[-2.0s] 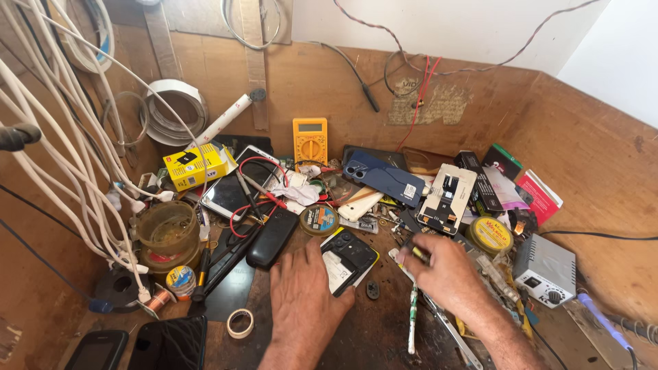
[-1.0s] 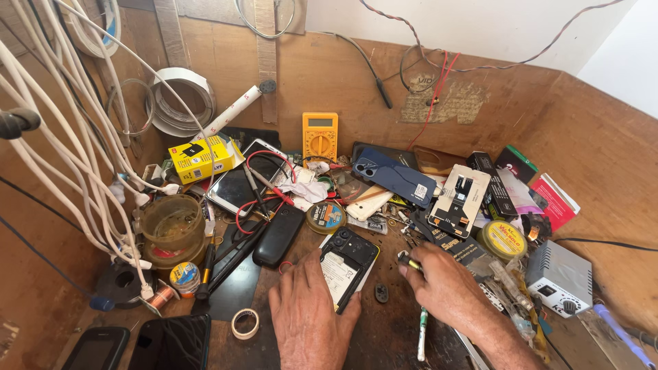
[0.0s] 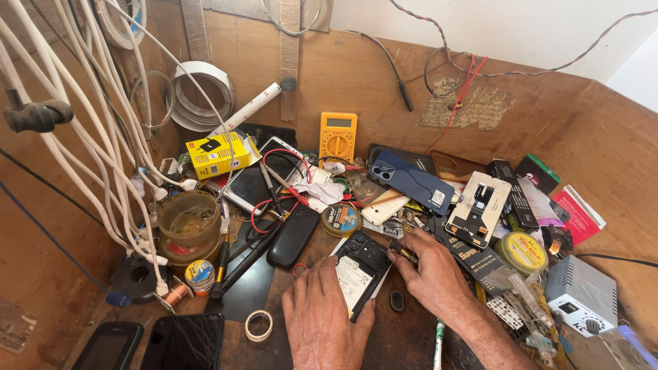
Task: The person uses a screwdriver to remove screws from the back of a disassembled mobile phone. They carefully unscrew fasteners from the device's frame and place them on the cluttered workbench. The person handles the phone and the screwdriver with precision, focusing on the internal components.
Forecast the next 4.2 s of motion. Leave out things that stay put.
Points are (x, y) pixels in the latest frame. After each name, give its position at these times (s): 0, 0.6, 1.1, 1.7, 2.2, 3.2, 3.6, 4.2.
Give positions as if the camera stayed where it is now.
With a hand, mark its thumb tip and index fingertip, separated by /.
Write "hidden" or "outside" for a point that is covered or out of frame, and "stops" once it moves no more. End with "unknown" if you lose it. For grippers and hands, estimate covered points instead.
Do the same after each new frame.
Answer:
yellow and black screwdriver: (408, 255) (433, 237) (423, 242) (418, 248) (417, 248) (420, 240) (425, 239) (447, 234)
left hand: (369, 307)/(330, 250) (368, 307)/(329, 251) (369, 308)/(332, 252) (367, 307)/(331, 252) (370, 308)/(332, 252) (365, 294)/(336, 237) (371, 293)/(339, 235) (387, 242)/(394, 245)
right hand: (392, 257)/(394, 244) (410, 237)/(405, 225) (428, 242)/(436, 220) (421, 247)/(427, 226) (420, 248)/(425, 228) (422, 238)/(429, 220) (430, 234)/(439, 215) (462, 224)/(465, 211)

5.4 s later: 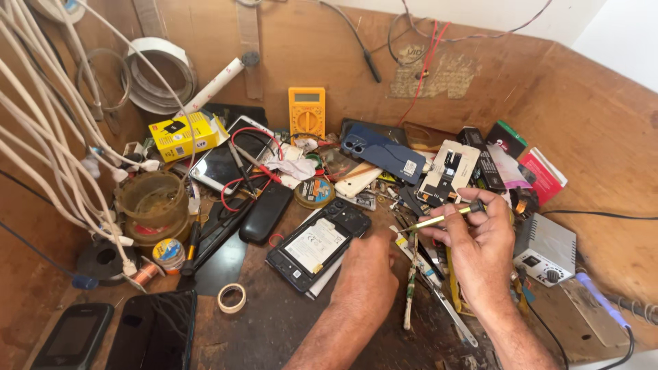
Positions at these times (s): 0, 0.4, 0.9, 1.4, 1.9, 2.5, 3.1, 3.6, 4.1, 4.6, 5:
yellow and black screwdriver: (439, 218) (453, 215) (404, 240) (397, 241) (389, 214) (379, 216) (386, 213) (382, 215) (380, 215) (402, 188) (394, 190)
left hand: (384, 264)/(392, 250) (379, 260)/(392, 237) (347, 233)/(355, 218) (336, 229)/(343, 213) (332, 231)/(337, 215) (322, 231)/(327, 214) (320, 235)/(326, 216) (316, 237)/(318, 217) (316, 240)/(319, 220) (334, 247)/(306, 211) (336, 259)/(304, 212)
right hand: (451, 207)/(459, 192) (462, 205)/(477, 187) (386, 257)/(396, 240) (385, 254)/(398, 248) (374, 214)/(381, 206) (368, 221)/(375, 210) (371, 219)/(378, 212) (367, 226)/(375, 217) (367, 222)/(376, 215) (386, 190)/(395, 198) (392, 188)/(402, 169)

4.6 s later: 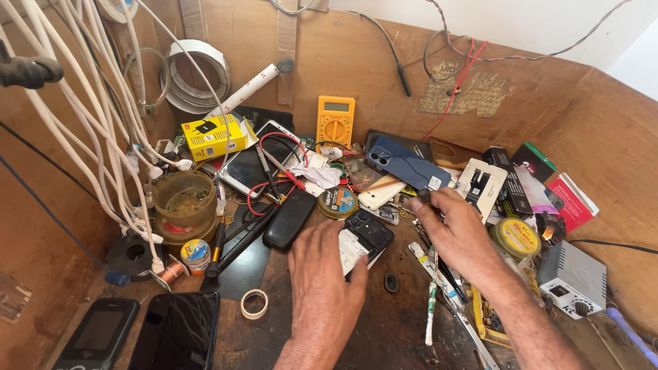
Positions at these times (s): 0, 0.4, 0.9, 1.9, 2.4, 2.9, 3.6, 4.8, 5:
yellow and black screwdriver: (431, 205) (425, 207) (418, 215) (414, 214) stops
left hand: (362, 260)/(336, 221) (361, 272)/(333, 222) stops
right hand: (416, 206)/(423, 214) (424, 204)/(435, 186) (421, 208)/(432, 189) (415, 211)/(424, 192) (403, 205)/(411, 195) (398, 210)/(410, 194) (400, 210)/(407, 195) (399, 212)/(407, 193) (395, 210)/(415, 193)

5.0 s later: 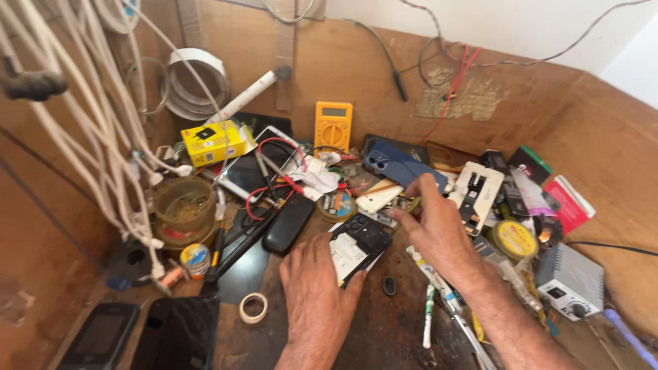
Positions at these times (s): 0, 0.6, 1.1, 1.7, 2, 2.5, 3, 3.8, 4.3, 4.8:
black phone with exposed white battery: (345, 254) (343, 251) (344, 252) (354, 254) (360, 259) (373, 233) (360, 229) (333, 260) (345, 256) (345, 256)
yellow and black screwdriver: (409, 212) (420, 210) (433, 212) (396, 207) hidden hidden hidden (437, 235) (431, 246) (413, 266)
left hand: (359, 275)/(327, 228) (356, 276)/(324, 227) (354, 283)/(318, 218) (361, 287)/(336, 221) (363, 295)/(344, 227) (340, 246)/(286, 218) (333, 235)/(352, 225) (331, 228)/(330, 230) (366, 268)/(334, 234) (357, 280)/(332, 209)
right hand: (390, 212)/(410, 194) (411, 206)/(424, 186) (429, 209)/(435, 189) (392, 276)/(370, 210) (398, 285)/(366, 217) (398, 274)/(406, 216) (361, 274)/(383, 229) (408, 242)/(413, 242) (406, 252)/(412, 249) (382, 292)/(400, 272)

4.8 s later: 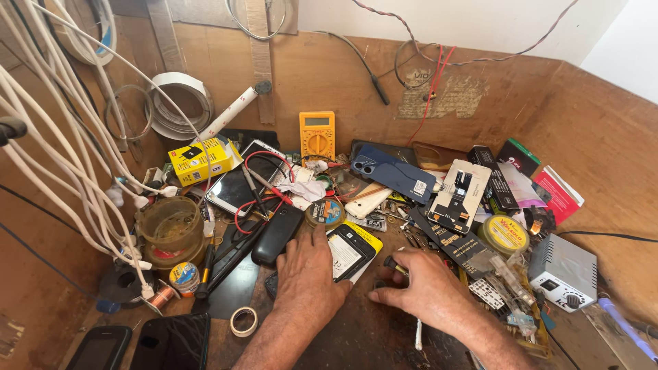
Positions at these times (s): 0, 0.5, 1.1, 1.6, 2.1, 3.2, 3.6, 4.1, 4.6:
black phone with exposed white battery: (332, 265) (330, 265) (325, 264) (324, 265) (320, 266) (317, 267) (317, 269) stops
yellow and black screwdriver: (401, 270) (394, 274) (422, 270) (417, 253) (404, 263) (407, 269) (399, 270) (414, 259) (412, 260)
small dark oval magnet: (381, 288) (384, 293) (400, 301) (400, 301) (400, 301) (398, 297) (392, 294) (390, 289) (384, 303)
left hand: (346, 288)/(317, 219) (346, 290)/(314, 220) (338, 288)/(317, 224) (338, 292)/(318, 230) (340, 293)/(318, 232) (342, 285)/(326, 236) (343, 283)/(325, 237) (368, 296)/(359, 256) (360, 317)/(367, 273)
right hand: (371, 298)/(389, 277) (381, 299)/(390, 287) (402, 285)/(411, 277) (401, 267)/(403, 259) (390, 280)/(396, 270) (383, 296)/(389, 282) (380, 283)/(393, 276) (393, 269)/(407, 266) (402, 277)/(404, 269)

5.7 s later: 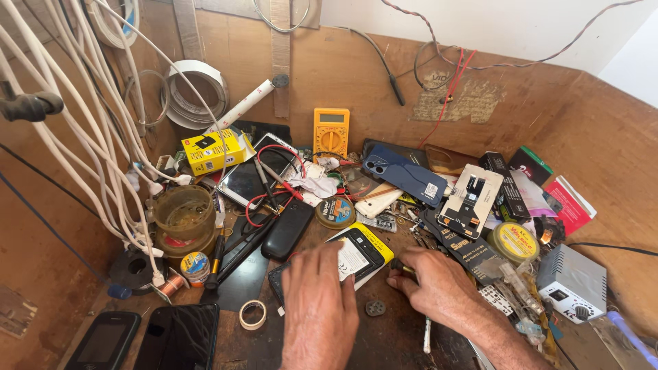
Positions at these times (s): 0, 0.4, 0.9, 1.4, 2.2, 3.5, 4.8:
yellow and black screwdriver: (408, 270) (400, 239) (381, 234) stops
left hand: (349, 282)/(337, 237) (348, 292)/(317, 232) (344, 291)/(315, 234) stops
right hand: (390, 282)/(395, 267) (386, 241)/(395, 231) (366, 240)/(374, 238) (361, 241)/(367, 241) (362, 240)/(368, 242) (358, 241)/(373, 249) (361, 241)/(376, 247)

